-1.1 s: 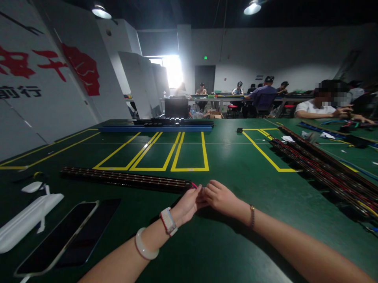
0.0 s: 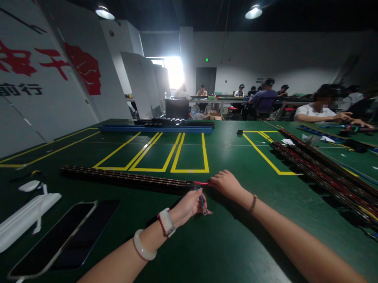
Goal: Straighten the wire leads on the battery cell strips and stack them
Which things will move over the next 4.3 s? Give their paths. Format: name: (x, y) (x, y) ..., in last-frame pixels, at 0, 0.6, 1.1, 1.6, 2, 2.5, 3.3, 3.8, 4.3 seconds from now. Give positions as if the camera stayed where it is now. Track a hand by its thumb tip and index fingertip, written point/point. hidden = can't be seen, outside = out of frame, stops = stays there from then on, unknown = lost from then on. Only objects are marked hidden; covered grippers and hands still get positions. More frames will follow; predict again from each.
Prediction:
battery cell strip with red and blue wire leads: (129, 178) (129, 178) (128, 178) (130, 178) (127, 180) (126, 180) (161, 154) (176, 148) (175, 147)
left hand: (202, 189)/(206, 198) (201, 188)/(206, 193) (201, 188)/(205, 197) (201, 192)/(197, 206) (211, 198)/(201, 219) (220, 237)/(207, 236) (219, 235)/(206, 233) (218, 233)/(206, 231) (216, 221)/(205, 225)
right hand: (210, 185)/(214, 185) (209, 188)/(211, 182) (212, 190)/(208, 185) (208, 198)/(207, 194) (203, 195)/(201, 184) (185, 199)/(188, 184) (208, 150)/(211, 147) (215, 147)/(219, 146) (245, 169)/(245, 161)

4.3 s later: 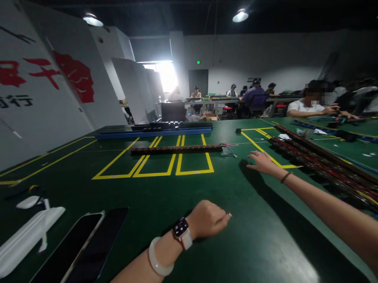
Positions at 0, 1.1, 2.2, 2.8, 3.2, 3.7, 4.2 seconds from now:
battery cell strip with yellow wire leads: hidden (315, 161) (160, 180) (161, 185) (163, 184) (162, 186) (161, 186)
left hand: (229, 219)/(219, 224) (188, 189)/(184, 198) (192, 195)/(188, 204) (200, 198)/(196, 210) (214, 191)/(220, 199) (212, 191)/(216, 191) (210, 191)/(214, 196)
right hand: (248, 166)/(248, 158) (329, 178)/(335, 181) (188, 183)/(189, 177) (208, 184)/(206, 178) (213, 187)/(212, 187) (211, 194)/(211, 197) (214, 183)/(206, 178)

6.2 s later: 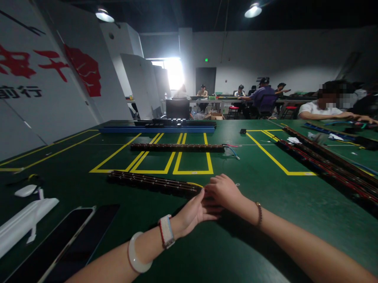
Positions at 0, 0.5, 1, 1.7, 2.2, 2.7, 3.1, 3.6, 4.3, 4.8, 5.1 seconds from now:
left hand: (206, 190)/(215, 196) (203, 190)/(208, 195) (204, 191)/(208, 195) (207, 194)/(212, 198) (204, 191)/(207, 201) (207, 198)/(201, 205) (215, 213)/(207, 223) (206, 189)/(214, 198) (201, 187)/(206, 192) stops
right hand: (209, 192)/(208, 193) (206, 200)/(209, 195) (211, 200)/(209, 197) (210, 190)/(205, 183) (208, 188)/(204, 182) (208, 185)/(205, 180) (206, 198)/(203, 186) (209, 190)/(206, 191) (208, 198)/(208, 194) (215, 188)/(209, 185) (214, 185)/(206, 180)

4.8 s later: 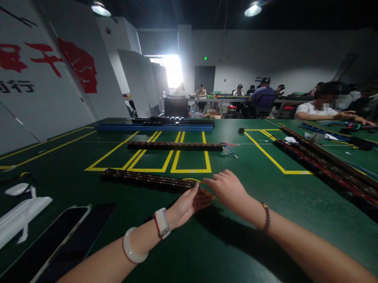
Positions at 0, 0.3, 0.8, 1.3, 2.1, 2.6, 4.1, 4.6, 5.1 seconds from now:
left hand: (200, 185)/(206, 190) (201, 188)/(206, 191) (201, 191)/(204, 200) (202, 197)/(198, 204) (212, 200)/(213, 213) (200, 187)/(208, 190) (202, 190)/(207, 193) (201, 192)/(205, 196) (203, 195)/(201, 201)
right hand: (213, 187)/(207, 184) (211, 184)/(204, 179) (209, 187)/(202, 181) (209, 186)/(201, 180) (204, 194)/(203, 191) (206, 190)/(202, 189) (210, 190)/(202, 183) stops

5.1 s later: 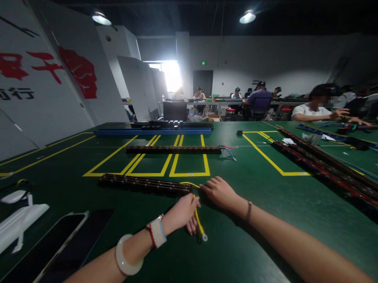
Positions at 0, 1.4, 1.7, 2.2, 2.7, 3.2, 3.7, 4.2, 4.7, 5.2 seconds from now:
left hand: (201, 199)/(199, 206) (198, 194)/(201, 196) (198, 193)/(201, 196) (199, 193)/(204, 196) (200, 196)/(206, 199) (197, 196)/(199, 204) (200, 196)/(201, 208) (208, 200)/(208, 216) (199, 192)/(205, 195) (198, 192)/(200, 195)
right hand: (206, 193)/(200, 187) (201, 206)/(197, 200) (201, 202)/(204, 199) (210, 191)/(201, 185) (206, 197)/(199, 189) (206, 192)/(198, 187) (201, 203)/(197, 184) (206, 198)/(203, 194) (206, 198)/(200, 194) (198, 204)/(201, 201)

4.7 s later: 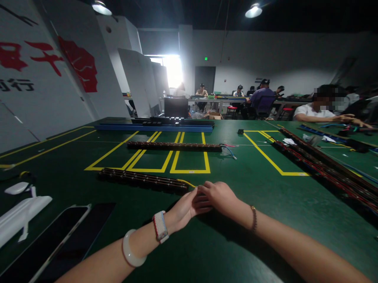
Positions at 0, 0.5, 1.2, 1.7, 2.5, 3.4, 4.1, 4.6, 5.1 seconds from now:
left hand: (199, 189)/(205, 192) (199, 189)/(200, 192) (198, 188)/(203, 193) (198, 191)/(202, 195) (205, 194)/(201, 210) (201, 189)/(210, 196) (199, 188)/(204, 194) (200, 189)/(206, 195) (202, 191)/(208, 196)
right hand: (206, 195)/(200, 190) (198, 201)/(201, 198) (210, 185)/(202, 181) (206, 190)/(200, 186) (203, 188)/(201, 178) (204, 192)/(203, 193) (205, 199)/(204, 195) (210, 186)/(202, 182) (206, 193)/(200, 190)

